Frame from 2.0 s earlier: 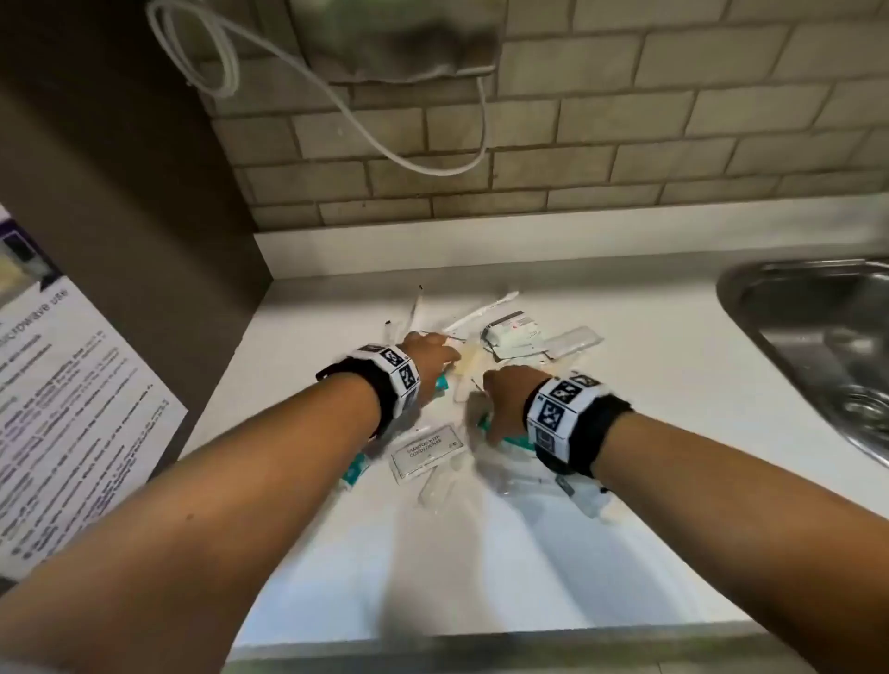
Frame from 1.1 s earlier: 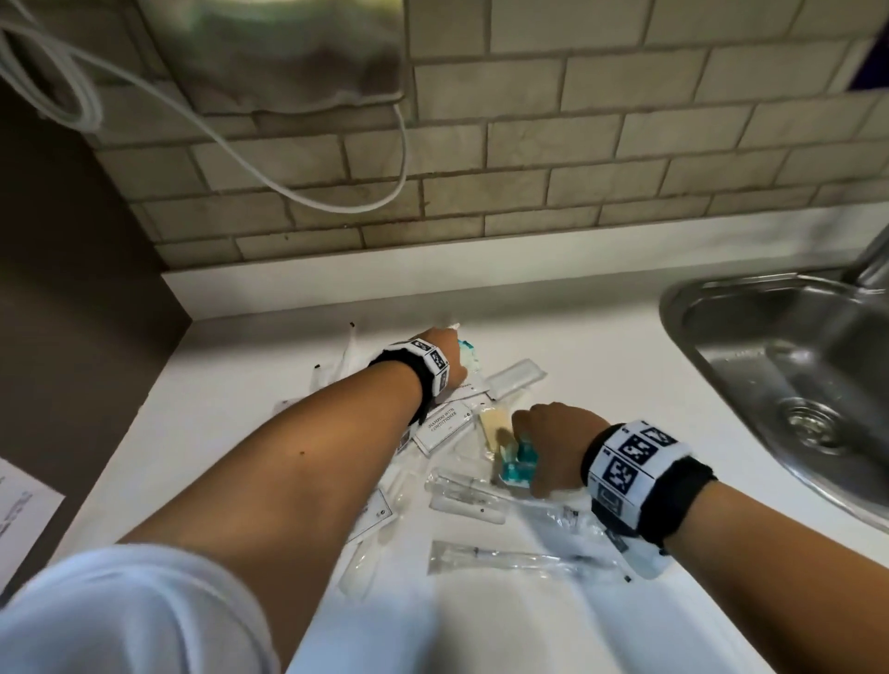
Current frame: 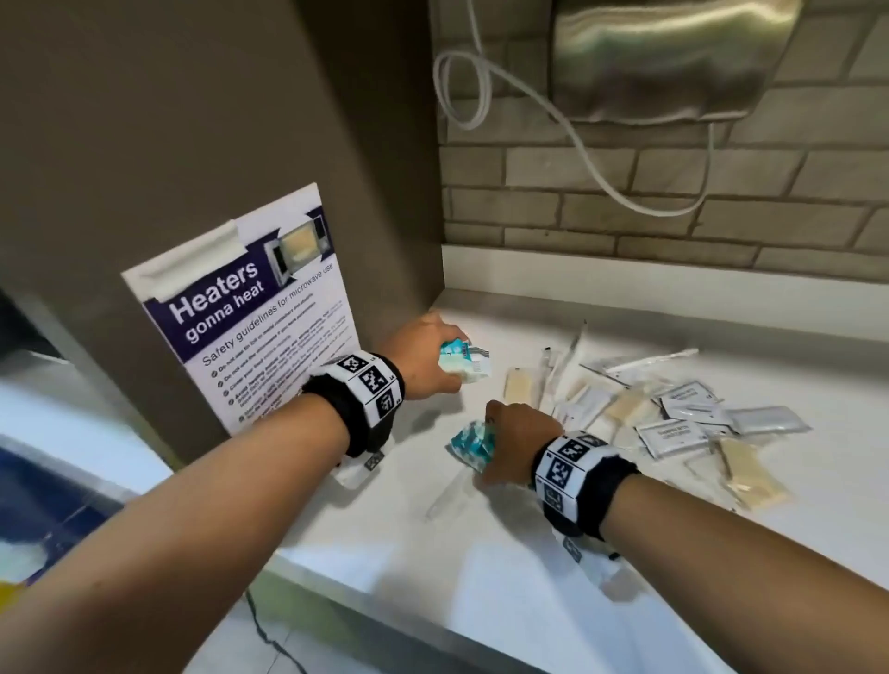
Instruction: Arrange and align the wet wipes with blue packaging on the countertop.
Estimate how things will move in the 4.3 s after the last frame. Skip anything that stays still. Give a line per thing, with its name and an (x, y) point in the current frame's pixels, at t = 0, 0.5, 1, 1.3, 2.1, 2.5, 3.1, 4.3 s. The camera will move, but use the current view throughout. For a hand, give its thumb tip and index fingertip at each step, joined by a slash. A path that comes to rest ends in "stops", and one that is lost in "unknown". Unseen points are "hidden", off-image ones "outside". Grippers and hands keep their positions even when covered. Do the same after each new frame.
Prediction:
blue wet wipe packet: hidden hidden hidden (422, 377) (470, 415) (458, 424) stops
blue wet wipe packet: (461, 359) (460, 357) (457, 332) (462, 358) stops
blue wet wipe packet: hidden hidden hidden hidden hidden (485, 342) (467, 321) (469, 358)
blue wet wipe packet: (472, 445) (517, 379) (476, 329) (480, 332) (498, 331) (497, 319) (496, 302) (466, 338)
left hand: (461, 380)/(467, 343) (461, 381)/(459, 354) (463, 372)/(457, 344) (439, 400)/(421, 364) (476, 417)/(472, 390) (484, 319)/(482, 321) (450, 306)/(457, 305) (462, 350)/(447, 344)
right hand: (477, 482)/(490, 426) (524, 408)/(536, 372) (482, 352)/(489, 324) (473, 358)/(483, 332) (485, 356)/(496, 328) (484, 376)/(490, 325) (492, 315)/(497, 299) (475, 345)/(474, 336)

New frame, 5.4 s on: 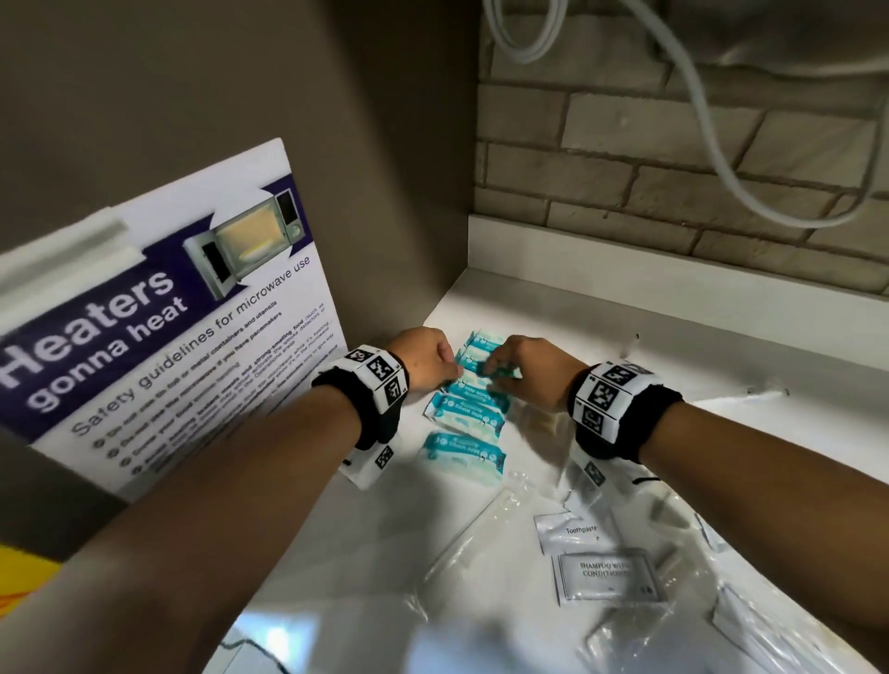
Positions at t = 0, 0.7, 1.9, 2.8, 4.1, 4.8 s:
blue wet wipe packet: (464, 454) (464, 454) (411, 465) (441, 460) (465, 449) (463, 444)
blue wet wipe packet: (464, 417) (452, 432) (437, 458) (444, 429) (471, 422) (470, 416)
left hand: (463, 371)/(450, 364) (440, 427)/(429, 403) (407, 435)/(386, 455) (423, 470)/(408, 440) (459, 471)/(470, 387) (461, 462)/(466, 393)
right hand: (492, 381)/(481, 367) (489, 415)/(476, 411) (452, 450)/(448, 427) (470, 433)/(462, 432) (490, 358)/(484, 340) (481, 371)/(484, 366)

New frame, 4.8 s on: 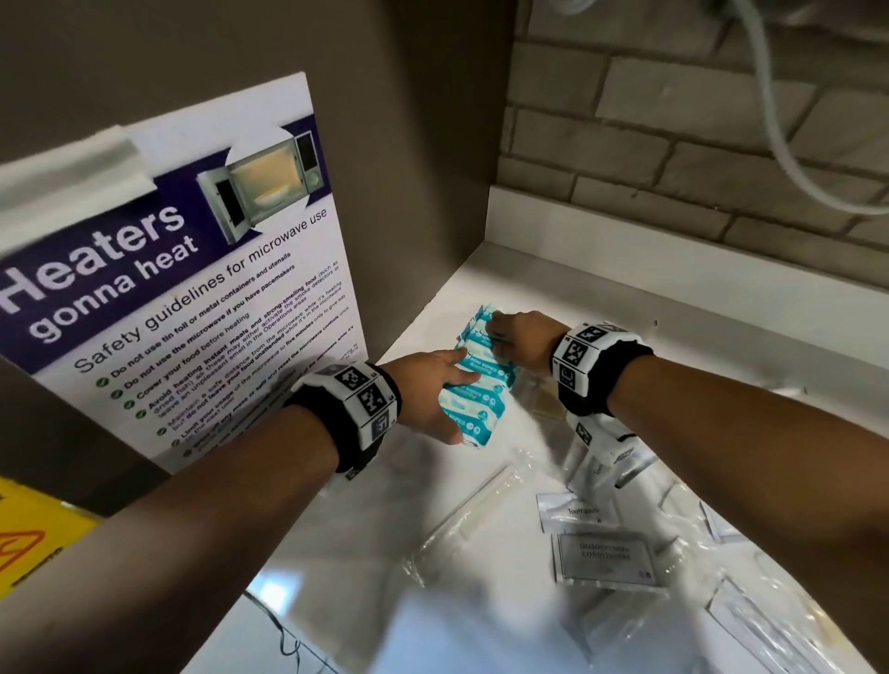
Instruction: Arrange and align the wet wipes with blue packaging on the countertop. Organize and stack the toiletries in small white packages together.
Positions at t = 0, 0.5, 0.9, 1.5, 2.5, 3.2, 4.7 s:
blue wet wipe packet: (469, 417) (465, 417) (463, 415) (456, 416) hidden (438, 408) (438, 408)
blue wet wipe packet: (479, 389) (476, 391) (471, 387) (466, 389) (459, 384) stops
blue wet wipe packet: (483, 322) (482, 322) (484, 321) (504, 322) stops
white shampoo sachets: (606, 560) (606, 560) (606, 560) (606, 560) (606, 560) (603, 577) outside
left hand: (467, 434)/(475, 367) (459, 435)/(473, 367) (455, 440)/(459, 350) (440, 429)/(440, 398) (551, 481)/(547, 458) (611, 501)/(583, 457) (629, 473)/(651, 461)
right hand: (493, 346)/(496, 341) (488, 344)/(491, 341) (485, 351)/(489, 343) (478, 363)/(466, 349) (604, 485)/(603, 477) (659, 607)/(642, 556) outside

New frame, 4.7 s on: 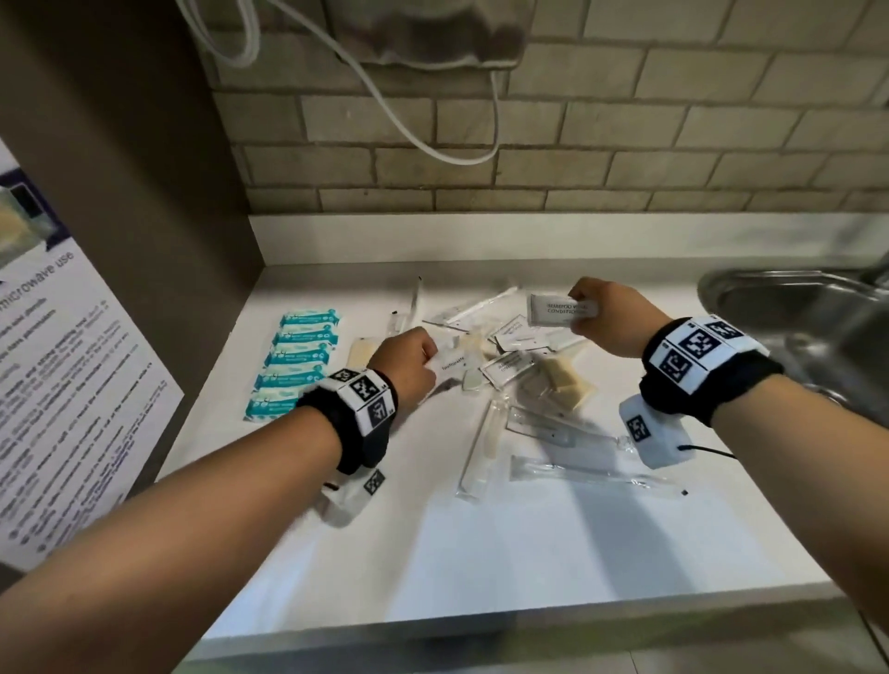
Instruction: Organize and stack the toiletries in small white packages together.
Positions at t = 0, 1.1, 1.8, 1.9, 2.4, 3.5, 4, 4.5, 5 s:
white shampoo sachets: (558, 310) (542, 355) (561, 320) (563, 314) (567, 299) (538, 298) (510, 284) (495, 290) (453, 294)
white shampoo sachet: (572, 335) (572, 335) (572, 335) (572, 335) (572, 335) (572, 335) (540, 343) (561, 285) (487, 298)
left hand: (424, 369)/(435, 356) (522, 331)/(530, 324) (523, 312)/(529, 308) (529, 305)/(534, 298) (535, 305)/(548, 293) (534, 289)/(531, 276) (509, 275)/(495, 252) (494, 283)/(490, 256) (480, 287)/(451, 266)
right hand: (578, 322)/(571, 301) (545, 359)/(536, 349) (578, 331)/(575, 316) (579, 326)/(576, 311) (592, 286)/(588, 274) (574, 300)/(556, 281) (585, 327)/(570, 330) (585, 280)/(580, 281) (487, 296)/(489, 284)

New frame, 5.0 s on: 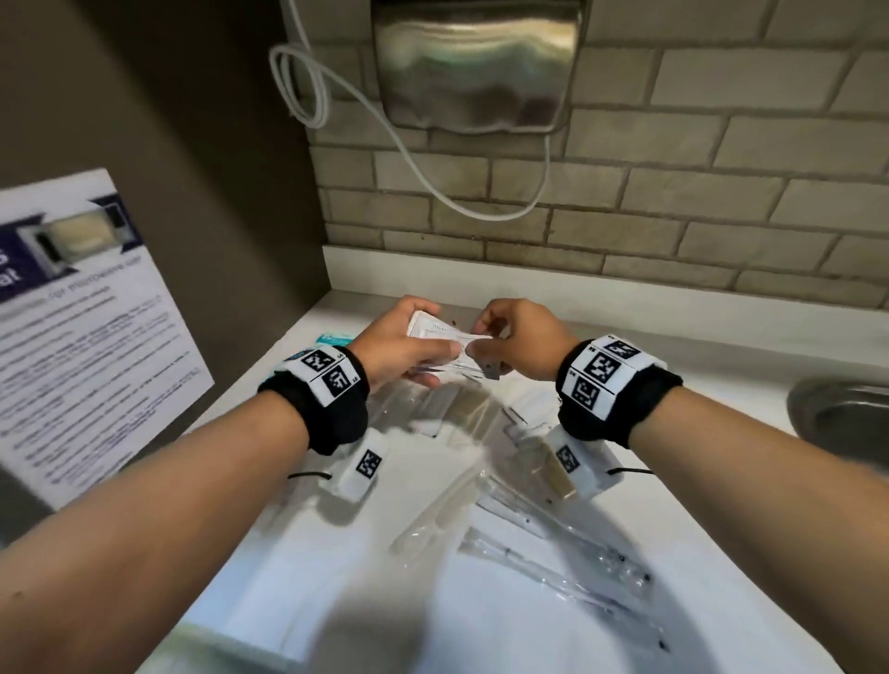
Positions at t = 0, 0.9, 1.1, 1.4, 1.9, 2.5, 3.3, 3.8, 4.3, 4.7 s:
white shampoo sachets: (442, 342) (324, 326) (347, 323) (368, 317) (386, 338) (386, 391) (374, 463) (383, 474) (388, 480) (382, 432)
white shampoo sachet: hidden (419, 414) (416, 417) (424, 408) (446, 352) (412, 396) hidden hidden hidden hidden
left hand: (460, 339)/(445, 314) (319, 328)/(319, 295) (344, 325)/(343, 293) (365, 321)/(364, 289) (380, 340)/(386, 309) (373, 369)/(396, 359) (363, 467)/(369, 458) (365, 500)/(377, 460) (365, 511)/(382, 473) (372, 446)/(376, 426)
right hand: (469, 349)/(478, 338) (428, 435)/(419, 402) (411, 443)/(426, 424) (417, 417)/(425, 420) (466, 325)/(456, 342) (414, 390)/(413, 363) (394, 476)/(395, 458) (380, 487)/(399, 449) (390, 505)/(398, 480) (399, 464)/(399, 453)

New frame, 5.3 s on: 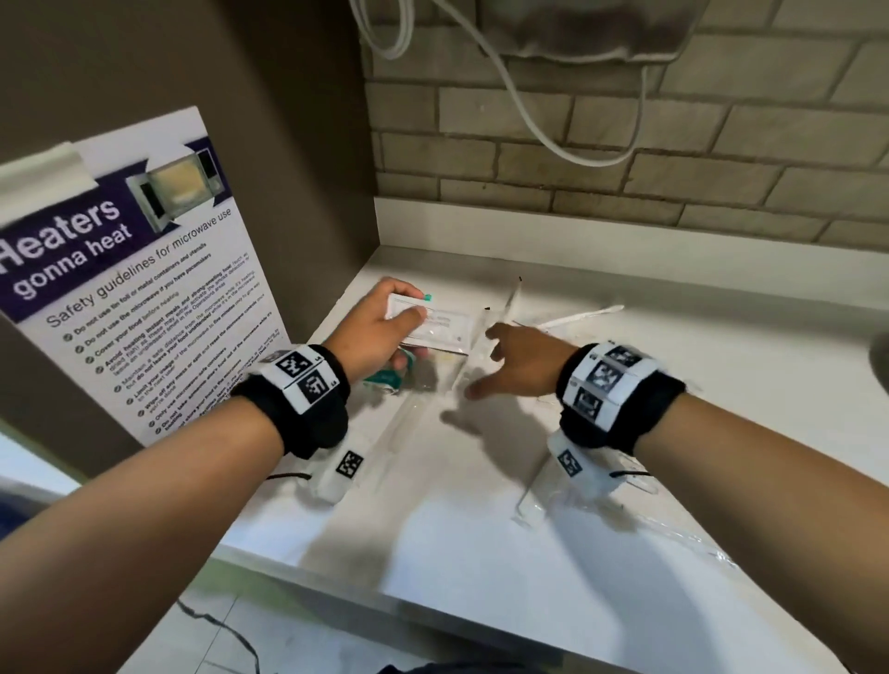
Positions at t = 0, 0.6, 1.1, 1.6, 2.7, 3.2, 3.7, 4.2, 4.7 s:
white shampoo sachets: (435, 324) (426, 314) (439, 299) (462, 264) (486, 258) (522, 266) (580, 304) (605, 345) (655, 350)
clear-wrapped comb: (399, 428) (419, 461) (508, 456) (508, 456) (508, 456) (508, 456) (508, 456) hidden hidden
clear-wrapped white toothbrushes: (500, 308) (500, 308) (500, 317) (494, 300) (562, 274) (596, 273) (729, 374) (742, 390) (774, 411)
left hand: (426, 308)/(424, 299) (421, 298)/(416, 289) (433, 283)/(431, 275) (454, 250)/(452, 243) (477, 245)/(475, 236) (514, 253)/(514, 244) (576, 287)/(574, 276) (601, 326)/(595, 315) (651, 331)/(645, 319)
right hand: (463, 391)/(485, 331) (442, 469)/(435, 456) (493, 383)/(500, 374) (479, 354)/(501, 350) (566, 314)/(568, 307) (585, 309)/(595, 309) (741, 418)/(771, 411) (721, 407)/(752, 391) (726, 517)/(708, 499)

